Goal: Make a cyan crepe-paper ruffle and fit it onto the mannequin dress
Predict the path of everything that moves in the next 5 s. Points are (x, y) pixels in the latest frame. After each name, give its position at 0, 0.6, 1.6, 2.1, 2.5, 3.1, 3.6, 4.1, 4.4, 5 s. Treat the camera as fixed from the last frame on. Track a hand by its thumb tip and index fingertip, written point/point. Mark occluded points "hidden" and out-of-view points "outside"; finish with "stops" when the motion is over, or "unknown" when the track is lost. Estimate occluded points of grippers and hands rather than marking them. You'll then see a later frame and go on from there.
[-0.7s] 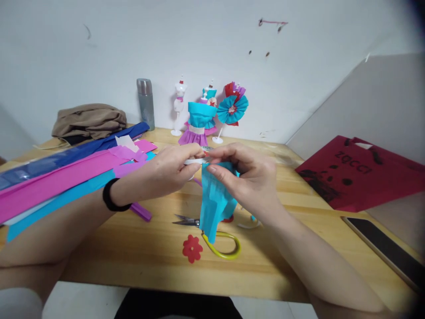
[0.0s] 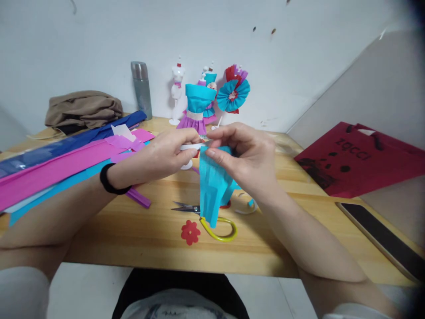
cyan crepe-paper piece: (214, 184) (224, 169) (215, 181) (214, 179) (214, 181) (209, 177) (213, 187) (211, 182) (217, 184) (212, 183)
white tape roll: (195, 144) (195, 137) (197, 145) (199, 145) (200, 142) (194, 139) (195, 140) (197, 138) (197, 139) (195, 135)
right hand: (204, 149)/(206, 143) (221, 129)/(226, 121) (207, 149)/(205, 134) (207, 148)/(203, 136) (205, 148)/(205, 129) (210, 147)/(215, 149) (207, 152)/(209, 158) (205, 151)/(211, 153) (206, 152)/(215, 151) (205, 156)/(217, 162)

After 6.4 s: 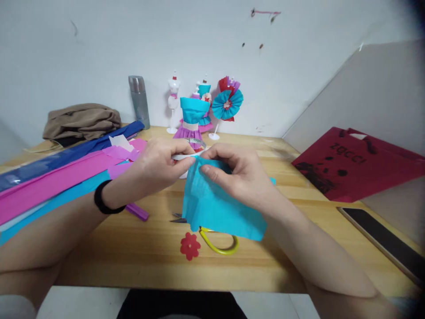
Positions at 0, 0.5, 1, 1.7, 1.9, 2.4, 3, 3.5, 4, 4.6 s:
cyan crepe-paper piece: (219, 202) (213, 196) (211, 195) (210, 193) (209, 193) (211, 194) (211, 196) (208, 200) stops
white tape roll: (189, 149) (190, 151) (191, 152) (192, 155) (193, 155) (192, 155) (192, 156) (192, 158) (193, 160) (193, 163)
left hand: (193, 157)/(193, 164) (194, 160)/(195, 165) (193, 160)/(196, 164) (195, 164)/(195, 168) (195, 164)/(195, 168) (195, 165)/(195, 170) (193, 164)/(194, 171) (194, 166)/(194, 172) (197, 167)/(197, 171) (198, 169)/(191, 175)
right hand: (203, 165)/(199, 169) (202, 163)/(207, 164) (204, 164)/(202, 171) (201, 165)/(206, 166) (200, 166)/(205, 164) (201, 166)/(207, 164) (205, 164)/(211, 171) (200, 169)/(203, 171) (201, 169)/(195, 165) (199, 169)/(196, 165)

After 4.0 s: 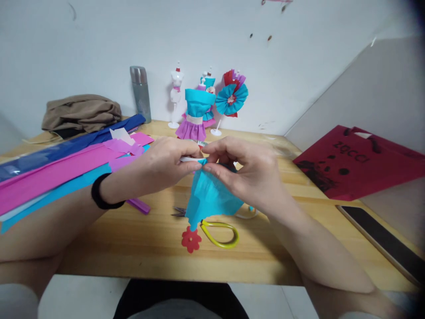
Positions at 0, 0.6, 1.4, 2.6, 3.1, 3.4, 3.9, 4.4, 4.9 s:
cyan crepe-paper piece: (211, 195) (212, 196) (211, 196) (221, 182) (212, 187) (212, 183) (206, 181) (213, 193) (211, 189)
white tape roll: (197, 154) (197, 157) (198, 159) (195, 144) (197, 151) (196, 147) stops
left hand: (201, 161)/(200, 165) (202, 163)/(195, 169) (203, 167)/(196, 173) (197, 151)/(192, 161) (205, 160)/(195, 166) (200, 156)/(192, 164) (196, 152)/(194, 162) stops
right hand: (205, 163)/(200, 159) (204, 163)/(200, 159) (203, 160)/(200, 156) (214, 156)/(217, 164) (214, 161)/(222, 171) (212, 160)/(221, 168) (209, 160)/(217, 167) stops

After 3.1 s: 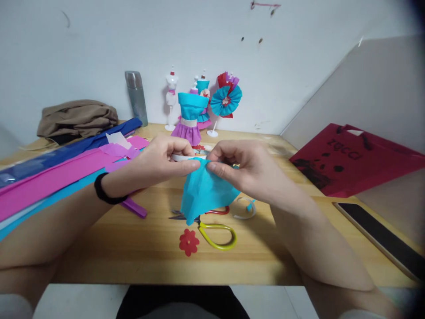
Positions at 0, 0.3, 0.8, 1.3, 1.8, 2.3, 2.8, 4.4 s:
cyan crepe-paper piece: (206, 190) (206, 186) (200, 184) (208, 195) (205, 191) (209, 191) (207, 185) (192, 191)
white tape roll: (191, 154) (189, 150) (189, 147) (191, 149) (191, 149) (193, 149) (190, 150) (178, 144)
left hand: (199, 162)/(190, 169) (194, 159)/(186, 167) (189, 155)/(188, 165) (190, 156)/(187, 165) (193, 156)/(188, 164) (194, 158)/(190, 165) (193, 156)/(187, 162) (187, 148)/(176, 160)
right hand: (208, 164)/(215, 173) (205, 162)/(215, 170) (203, 162)/(210, 169) (204, 162)/(209, 168) (201, 162)/(209, 170) (200, 161)/(212, 168) (205, 172)/(212, 179) unknown

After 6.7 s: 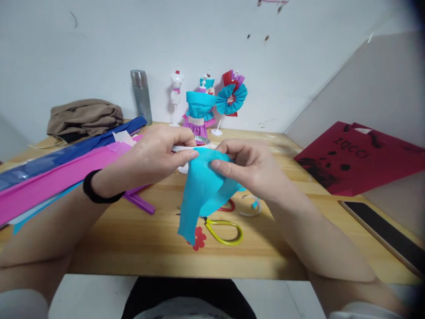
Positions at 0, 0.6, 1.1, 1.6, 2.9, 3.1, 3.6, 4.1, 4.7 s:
cyan crepe-paper piece: (205, 188) (216, 201) (218, 203) (214, 201) (216, 198) (208, 193) (207, 192) (219, 198) (222, 198)
left hand: (195, 151)/(187, 159) (201, 155)/(193, 161) (205, 155)/(196, 162) (206, 157)/(200, 163) (204, 158)/(193, 167) (200, 153)/(191, 161) (199, 155)/(192, 163) (200, 156)/(192, 163) (203, 156)/(193, 163)
right hand: (205, 166)/(216, 170) (204, 162)/(213, 169) (208, 160)/(215, 167) (209, 160)/(218, 164) (206, 158)/(212, 150) (211, 156)/(218, 151) (210, 159)/(220, 163) stops

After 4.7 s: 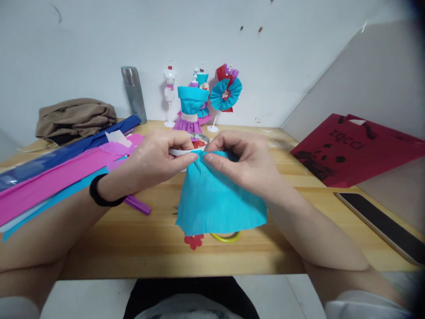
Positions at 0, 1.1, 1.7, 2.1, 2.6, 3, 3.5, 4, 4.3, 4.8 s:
cyan crepe-paper piece: (216, 197) (216, 198) (211, 193) (211, 192) (213, 192) (210, 188) (206, 187) (210, 201) (208, 201) (198, 191)
white tape roll: (189, 144) (192, 148) (186, 144) (187, 144) (188, 145) (189, 146) (190, 147) (190, 153) (188, 154) (189, 148)
left hand: (195, 154)/(186, 162) (193, 159)/(183, 168) (192, 154)/(182, 162) (191, 155)/(183, 162) (193, 156)/(183, 165) (194, 156)/(183, 165) (195, 159)/(185, 167) (200, 164)/(186, 174) (200, 168)/(184, 176) (196, 160)/(185, 170)
right hand: (202, 156)/(211, 162) (200, 158)/(216, 159) (206, 156)/(215, 158) (207, 156)/(212, 161) (205, 156)/(214, 159) (204, 155)/(215, 158) (200, 156)/(214, 153) (200, 166)/(210, 165) (200, 168)/(205, 168) (204, 161)/(201, 153)

